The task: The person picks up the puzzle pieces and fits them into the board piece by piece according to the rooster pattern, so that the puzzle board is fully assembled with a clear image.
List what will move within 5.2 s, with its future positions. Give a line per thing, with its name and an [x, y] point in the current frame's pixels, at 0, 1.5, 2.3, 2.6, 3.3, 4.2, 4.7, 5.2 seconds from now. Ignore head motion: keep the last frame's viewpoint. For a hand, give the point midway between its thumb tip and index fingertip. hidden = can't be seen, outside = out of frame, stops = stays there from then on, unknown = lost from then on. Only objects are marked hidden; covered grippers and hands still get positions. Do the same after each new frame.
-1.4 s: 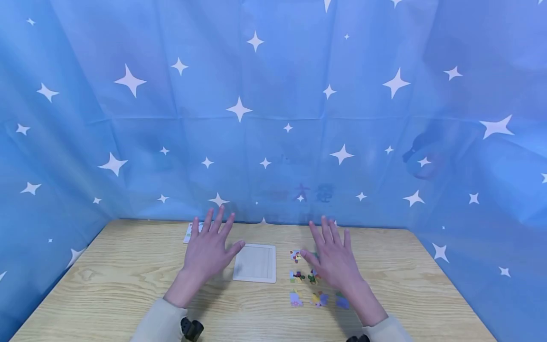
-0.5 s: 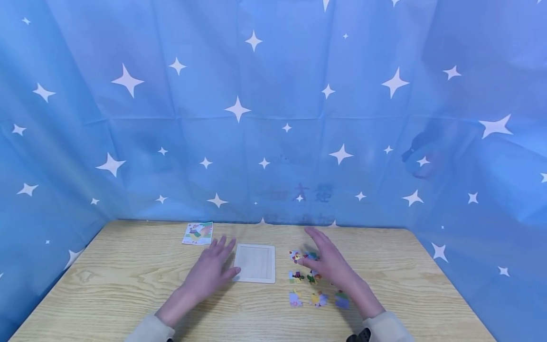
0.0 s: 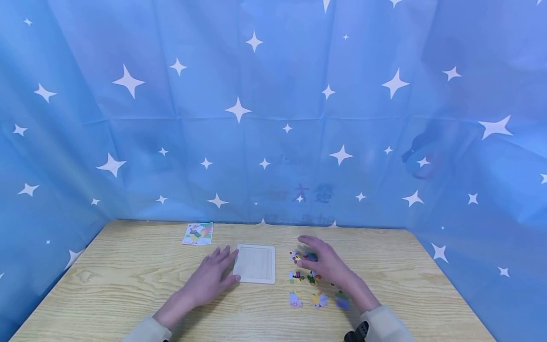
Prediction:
white puzzle piece with rooster head: [296, 256] [295, 255] [297, 252] [296, 252] [286, 250] [256, 251] [244, 251] [243, 250]
right hand: [305, 250] [299, 256] [301, 254] [301, 252] [291, 246] [262, 246] [253, 247] [250, 246]

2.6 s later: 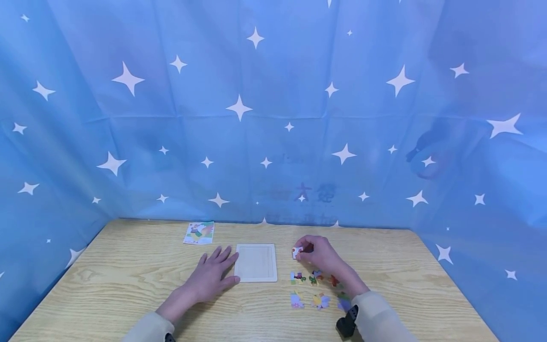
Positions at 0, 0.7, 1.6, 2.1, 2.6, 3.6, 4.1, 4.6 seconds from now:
white puzzle piece with rooster head: [297, 253] [287, 250] [257, 251] [245, 251] stops
right hand: [303, 252] [292, 246] [263, 246] [254, 247] [251, 246] [253, 250] stops

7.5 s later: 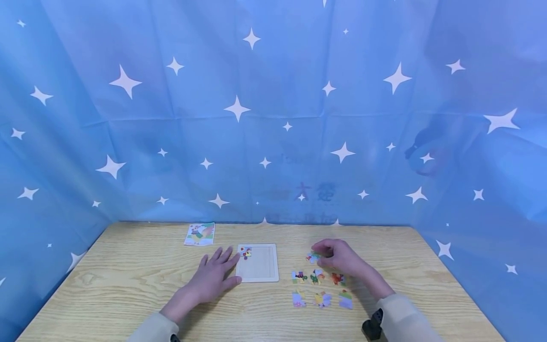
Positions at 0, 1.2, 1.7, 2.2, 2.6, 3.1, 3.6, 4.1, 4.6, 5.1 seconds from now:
light blue puzzle piece: [314, 257] [312, 255] [304, 252] [282, 252] [271, 253] [260, 252] [254, 251] stops
right hand: [321, 256] [319, 255] [311, 251] [289, 249] [278, 250] [268, 250] [263, 249] stops

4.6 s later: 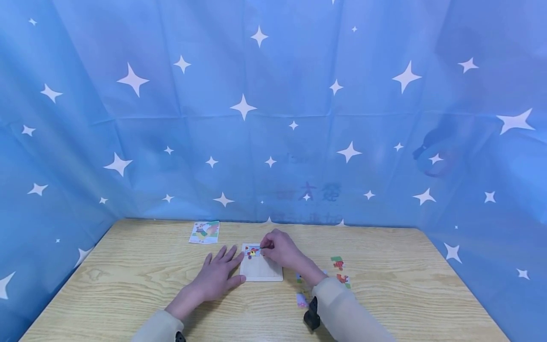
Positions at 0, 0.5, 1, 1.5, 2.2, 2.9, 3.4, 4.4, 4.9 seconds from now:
green and red puzzle piece: [338, 262] [338, 262] [338, 262] [338, 262] [338, 262] [338, 262] [338, 262] [341, 254] [319, 241]
right hand: [267, 251] [266, 252] [266, 251] [264, 252] [289, 245] [343, 256] [344, 261] [347, 254] [323, 242]

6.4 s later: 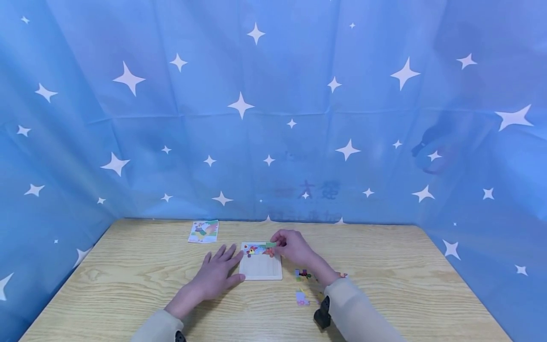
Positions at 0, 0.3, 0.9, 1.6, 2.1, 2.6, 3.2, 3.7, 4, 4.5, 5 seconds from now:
puzzle piece with dark rooster chest: [303, 275] [303, 275] [303, 275] [303, 275] [303, 275] [301, 274] [302, 274] [301, 273] [297, 265] [268, 256] [252, 255]
right hand: [279, 247] [278, 250] [277, 249] [287, 247] [309, 269] [310, 276] [310, 276] [311, 273] [307, 264] [278, 254] [261, 255]

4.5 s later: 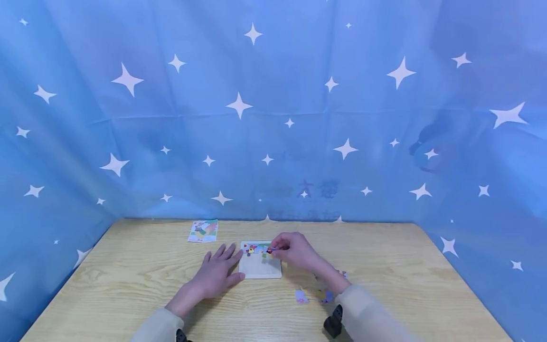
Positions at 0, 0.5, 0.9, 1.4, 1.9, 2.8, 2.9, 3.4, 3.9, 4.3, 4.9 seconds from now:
puzzle piece with dark rooster chest: [268, 255] [251, 254] [248, 256] stops
right hand: [277, 252] [260, 254] [257, 255] [256, 255] [256, 256] [256, 259] [256, 260] [256, 261] [257, 259] [258, 256] [313, 254]

